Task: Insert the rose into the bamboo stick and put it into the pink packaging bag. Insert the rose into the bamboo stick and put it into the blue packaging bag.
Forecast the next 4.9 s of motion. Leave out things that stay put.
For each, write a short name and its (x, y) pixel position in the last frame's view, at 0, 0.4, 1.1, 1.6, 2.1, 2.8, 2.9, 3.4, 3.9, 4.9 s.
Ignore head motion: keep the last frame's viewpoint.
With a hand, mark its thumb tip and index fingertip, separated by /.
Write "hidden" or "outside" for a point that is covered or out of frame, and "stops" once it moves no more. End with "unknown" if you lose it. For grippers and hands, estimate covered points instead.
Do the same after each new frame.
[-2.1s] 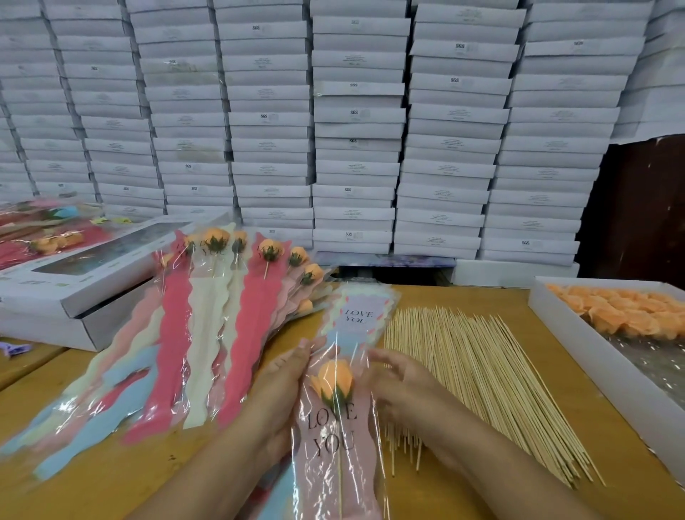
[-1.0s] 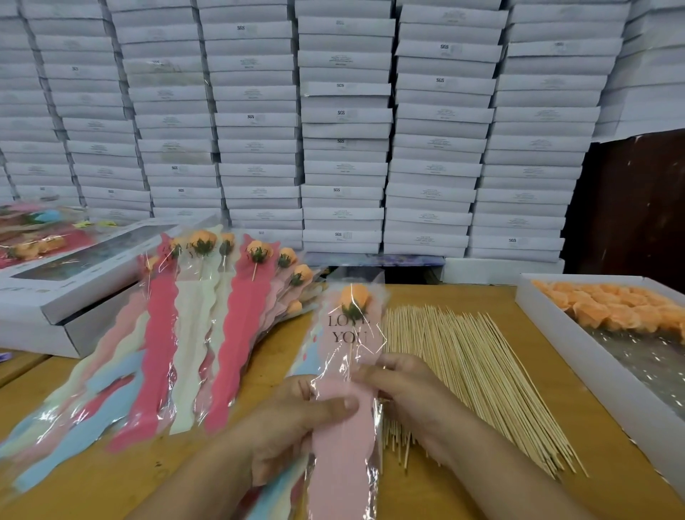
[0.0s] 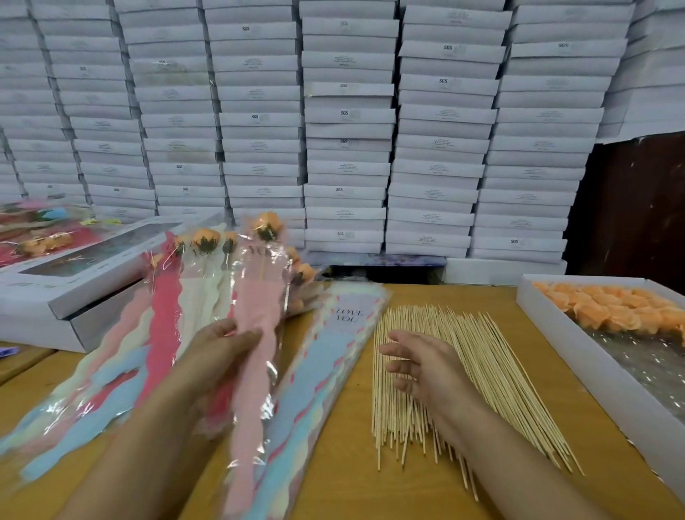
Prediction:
pale pink bag with an orange rose: (255, 348) (194, 314) (200, 354) (187, 362) stops
orange rose head: hidden hidden hidden hidden hidden (585, 313) (586, 312) (474, 277) (360, 372) (339, 341)
left hand: (260, 336)/(265, 332) (189, 320)/(177, 299) (233, 294)/(212, 270) (345, 370)/(336, 341) (344, 371)/(337, 342) (344, 371)/(338, 342) (345, 371)/(338, 342) (354, 364)/(345, 334) (379, 391)/(378, 381) (352, 355)/(352, 347)
right hand: (393, 333)/(384, 332) (396, 337)/(385, 334) (395, 343)/(384, 332) (395, 346)/(386, 334) (544, 246)/(538, 249) (592, 313)/(593, 315) (601, 313)/(597, 316) (481, 272)/(478, 274) (364, 374)/(358, 363) (450, 367)/(451, 375)

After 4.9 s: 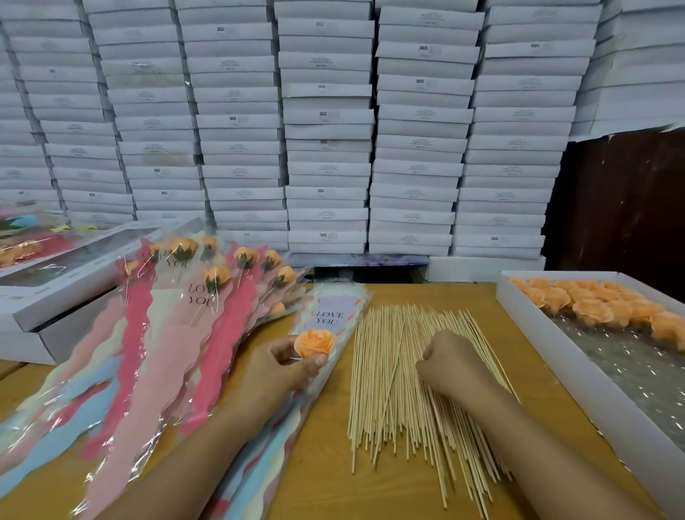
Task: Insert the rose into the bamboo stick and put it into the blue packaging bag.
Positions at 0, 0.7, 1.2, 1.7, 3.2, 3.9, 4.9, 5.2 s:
orange rose head: (315, 344) (304, 345) (299, 338) (286, 331) (269, 322) (266, 325) (272, 323) (303, 274)
thin bamboo stick: hidden (442, 354) (430, 351) (433, 357) (403, 368) (398, 369) (388, 408) (382, 390)
left hand: (328, 358)/(328, 350) (323, 362)/(321, 354) (316, 349)/(314, 346) (297, 334)/(307, 338) (278, 324)/(291, 325) (275, 327)/(288, 325) (274, 319)/(290, 328) (269, 307)/(280, 336)
right hand: (428, 366)/(428, 374) (441, 354)/(428, 347) (432, 356)/(421, 351) (423, 349)/(414, 348) (408, 370)/(405, 379) (394, 369)/(399, 377) (380, 403)/(371, 413) (380, 397)/(374, 397)

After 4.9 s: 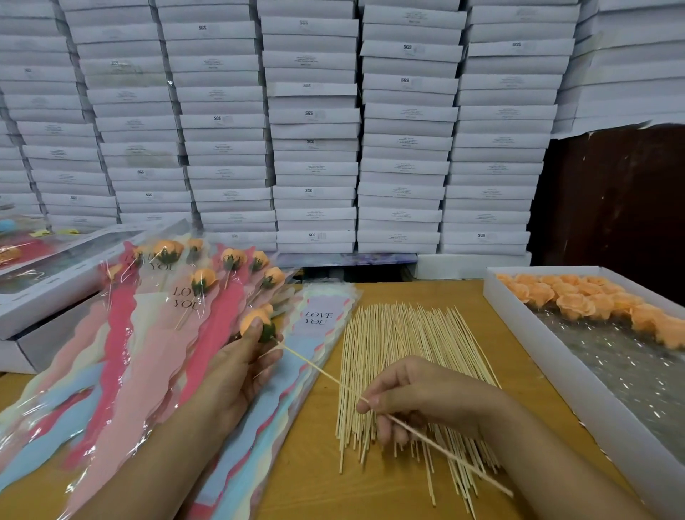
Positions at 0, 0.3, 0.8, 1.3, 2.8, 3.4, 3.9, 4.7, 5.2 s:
orange rose head: (258, 325) (287, 275) (351, 238) (359, 239) (315, 257) (319, 254) (337, 253) (435, 140) (428, 107)
thin bamboo stick: (375, 406) (368, 389) (393, 370) (398, 369) (358, 375) (355, 371) (358, 372) (400, 305) (384, 269)
light blue LOVE YOU bag: (272, 387) (272, 387) (263, 385) (253, 386) (315, 434) (319, 457) (311, 462) (315, 468) (315, 472)
left hand: (260, 320)/(276, 330) (254, 309)/(267, 337) (270, 371)/(252, 356) (254, 366)/(247, 378) (321, 367)/(330, 379) (319, 358)/(332, 377) (320, 357)/(329, 372) (342, 390)/(337, 372) (343, 391)/(338, 373)
right hand: (367, 402)/(358, 412) (366, 396)/(360, 396) (380, 358)/(372, 356) (384, 353)/(375, 350) (351, 393)/(345, 389) (347, 385)/(343, 385) (350, 378)/(346, 376) (401, 270)/(396, 266) (383, 247)/(382, 243)

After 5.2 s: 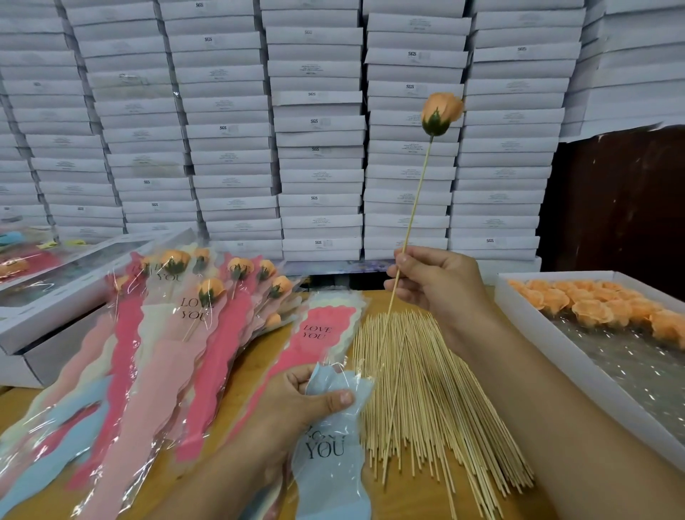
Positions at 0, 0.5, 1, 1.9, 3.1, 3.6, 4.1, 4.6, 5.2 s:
orange rose head: (441, 113) (453, 123) (426, 146) (382, 198) (369, 280) (349, 315) (359, 332) (347, 363) (342, 380)
thin bamboo stick: (397, 279) (406, 279) (386, 302) (354, 340) (339, 407) (329, 443) (340, 449) (331, 477) (322, 491)
light blue LOVE YOU bag: (331, 493) (330, 493) (332, 494) (332, 501) (326, 501) (324, 501) (328, 498) (326, 499) (314, 496)
left hand: (358, 406)/(352, 387) (356, 402)/(351, 384) (355, 396)/(353, 384) (361, 401)/(360, 389) (347, 400)/(316, 386) (353, 397)/(331, 384) (362, 418)/(341, 392) (356, 401)/(356, 399) (340, 368)/(338, 384)
right hand: (396, 256)/(394, 252) (404, 262)/(404, 255) (386, 284)/(384, 279) (347, 335)/(345, 333) (365, 310)/(352, 291) (348, 351)/(327, 335) (360, 316)/(349, 304) (348, 351)/(338, 338) (347, 346)/(332, 334)

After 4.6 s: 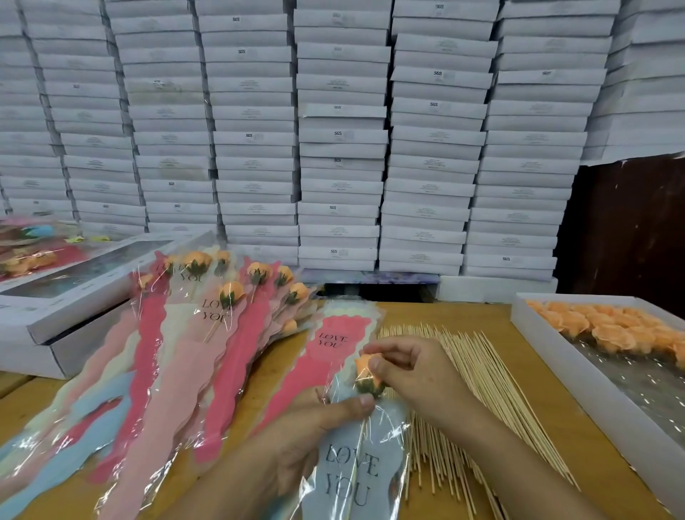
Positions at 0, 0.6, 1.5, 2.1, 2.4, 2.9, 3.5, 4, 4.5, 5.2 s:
orange rose head: (369, 373) (363, 391) (338, 399) (401, 337) (394, 317) (430, 300) (454, 280) (313, 208) (232, 262) (242, 267)
thin bamboo stick: (351, 488) (343, 501) (356, 501) (392, 445) (378, 420) (398, 393) (408, 373) (278, 300) (179, 341) hidden
light blue LOVE YOU bag: (347, 509) (336, 506) (354, 498) (391, 450) (375, 423) (395, 398) (403, 383) (274, 311) (173, 350) (180, 348)
left hand: (379, 412)/(377, 410) (364, 378)/(359, 394) (312, 339)/(334, 343) (404, 445)/(397, 437) (393, 439)/(394, 426) (404, 446)/(402, 451) (396, 446)/(395, 449) (275, 351)/(267, 368) (163, 386)/(137, 350) (216, 370)/(199, 338)
right hand: (370, 362)/(361, 348) (371, 356)/(356, 344) (346, 423)/(347, 404) (393, 365)/(392, 363) (391, 362)/(379, 362) (406, 364)/(401, 359) (407, 367)/(403, 363) (421, 352)/(414, 350) (429, 369)/(418, 355) (430, 370)/(419, 354)

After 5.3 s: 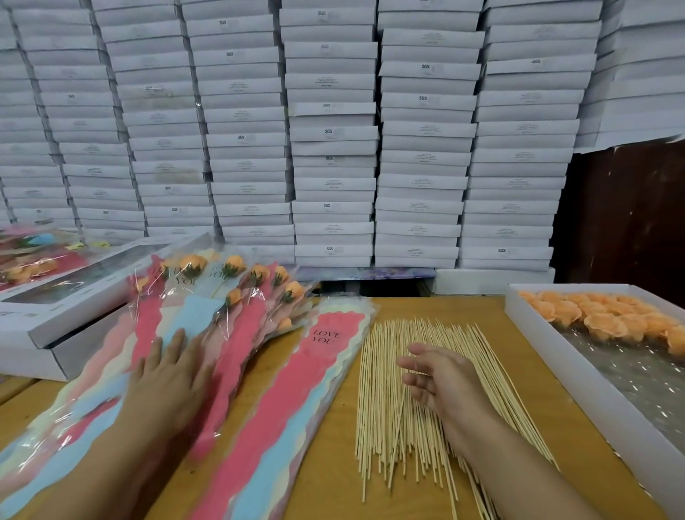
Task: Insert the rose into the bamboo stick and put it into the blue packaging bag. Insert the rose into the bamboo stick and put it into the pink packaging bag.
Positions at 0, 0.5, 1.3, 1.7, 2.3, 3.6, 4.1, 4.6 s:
orange rose head: (605, 327) (605, 327) (605, 327) (600, 318) (604, 315) (297, 355) (302, 360) (293, 349)
thin bamboo stick: hidden hidden hidden hidden hidden hidden (440, 403) (442, 382)
left hand: (208, 358)/(196, 331) (327, 378)/(325, 350) (333, 393)/(333, 369) (333, 393)/(333, 369) (332, 393)/(334, 369) (315, 355)/(321, 365) (323, 378)/(325, 372) (312, 366)/(319, 367)
right hand: (416, 362)/(406, 347) (416, 363)/(406, 349) (594, 334)/(589, 339) (595, 323)/(585, 330) (604, 307)/(598, 322) (423, 380)/(428, 378) (436, 399)/(456, 405) (435, 368)/(441, 392)

